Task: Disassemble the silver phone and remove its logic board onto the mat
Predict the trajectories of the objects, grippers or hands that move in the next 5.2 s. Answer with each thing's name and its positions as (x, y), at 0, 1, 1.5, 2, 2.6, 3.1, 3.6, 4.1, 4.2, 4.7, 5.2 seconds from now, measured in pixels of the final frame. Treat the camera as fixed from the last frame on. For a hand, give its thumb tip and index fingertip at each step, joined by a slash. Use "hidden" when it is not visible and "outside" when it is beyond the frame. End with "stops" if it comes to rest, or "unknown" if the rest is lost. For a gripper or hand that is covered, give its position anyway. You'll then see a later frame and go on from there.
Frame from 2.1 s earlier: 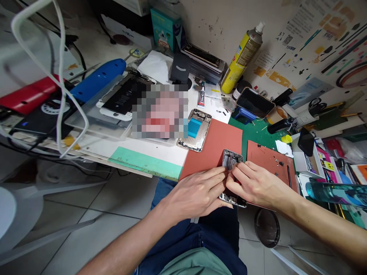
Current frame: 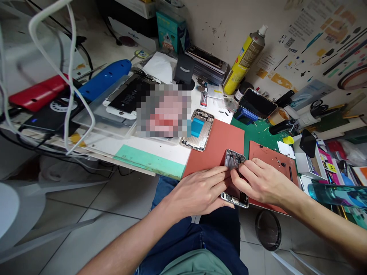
red-capped precision screwdriver: hidden (240, 171) (241, 169) (240, 169) (242, 169) (265, 171) (289, 172) (289, 190) (291, 192) (298, 201) (288, 205)
left hand: (233, 207)/(230, 182) (233, 207)/(229, 182) (233, 207)/(228, 183) (233, 207)/(227, 184) (232, 206)/(228, 184) (232, 207)/(229, 184) (227, 204)/(228, 182) (263, 187)/(266, 182) (271, 183)/(270, 181) (279, 176)/(273, 177) (269, 167)/(263, 169)
right hand: (239, 176)/(233, 172) (240, 175)/(233, 171) (240, 175)/(232, 169) (241, 176)/(233, 168) (241, 174)/(233, 168) (246, 177)/(235, 172) (290, 171)/(296, 172) (302, 189)/(294, 190) (303, 191)/(295, 192) (306, 200)/(297, 199) (292, 203)/(289, 201)

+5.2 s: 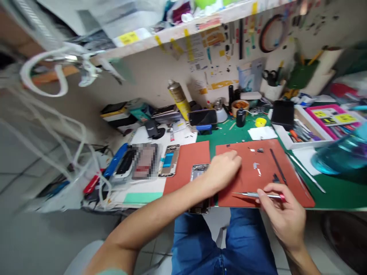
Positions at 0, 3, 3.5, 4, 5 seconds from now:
red-capped precision screwdriver: (259, 196) (354, 203) hidden hidden hidden
right hand: (259, 192)/(264, 191) (357, 206)/(351, 198) outside (271, 199)/(275, 196) (206, 182)/(208, 181)

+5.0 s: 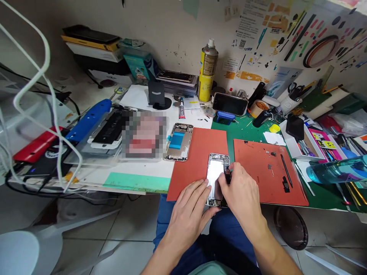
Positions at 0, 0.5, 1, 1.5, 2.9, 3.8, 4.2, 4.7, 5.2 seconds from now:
phone logic board: (228, 174) (229, 174) (242, 181) (242, 212) (246, 214) (244, 216) stops
left hand: (214, 205)/(212, 188) (214, 206)/(211, 188) (212, 206)/(211, 185) (238, 195)/(238, 197) (247, 197)/(240, 200) (246, 195)/(243, 199) stops
right hand: (225, 174)/(228, 173) (228, 173)/(229, 172) (246, 181)/(243, 180) (252, 220)/(245, 215) (255, 220)/(248, 216) (252, 223)/(245, 220) (252, 223)/(244, 220) (251, 225)/(244, 222) (250, 226)/(243, 222)

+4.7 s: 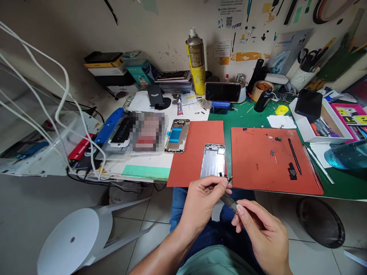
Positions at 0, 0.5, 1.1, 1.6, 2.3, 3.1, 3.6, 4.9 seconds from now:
phone logic board: (229, 202) (229, 202) (230, 203) (231, 204) (334, 256) outside outside (251, 234)
left hand: (230, 181)/(230, 185) (230, 181)/(229, 186) (232, 182)/(230, 189) (231, 183)/(231, 190) (286, 198)/(286, 203) outside outside (254, 208)/(256, 213)
right hand: (239, 210)/(233, 207) (239, 211)/(233, 207) (240, 212)/(233, 209) (241, 213)/(234, 209) outside/(347, 269) outside outside (262, 249)/(257, 243)

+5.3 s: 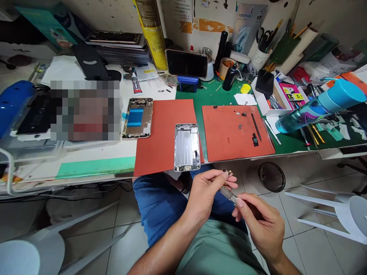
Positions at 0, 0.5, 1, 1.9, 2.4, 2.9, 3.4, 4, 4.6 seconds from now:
phone logic board: (229, 194) (225, 192) (224, 191) (228, 192) (228, 191) (228, 191) (227, 191) (228, 192) (229, 186)
left hand: (230, 172)/(232, 177) (225, 169)/(228, 173) (224, 166)/(225, 171) (227, 179)/(227, 179) (226, 178)/(228, 182) (226, 178)/(228, 182) (225, 173)/(228, 181) (226, 173)/(227, 181) (221, 174)/(225, 165)
right hand: (239, 203)/(234, 200) (235, 200)/(231, 196) (235, 200)/(231, 196) (237, 199)/(234, 195) (237, 199)/(235, 195) (238, 198)/(235, 195) (237, 199)/(234, 195) (238, 196)/(236, 190) (239, 195)/(232, 191)

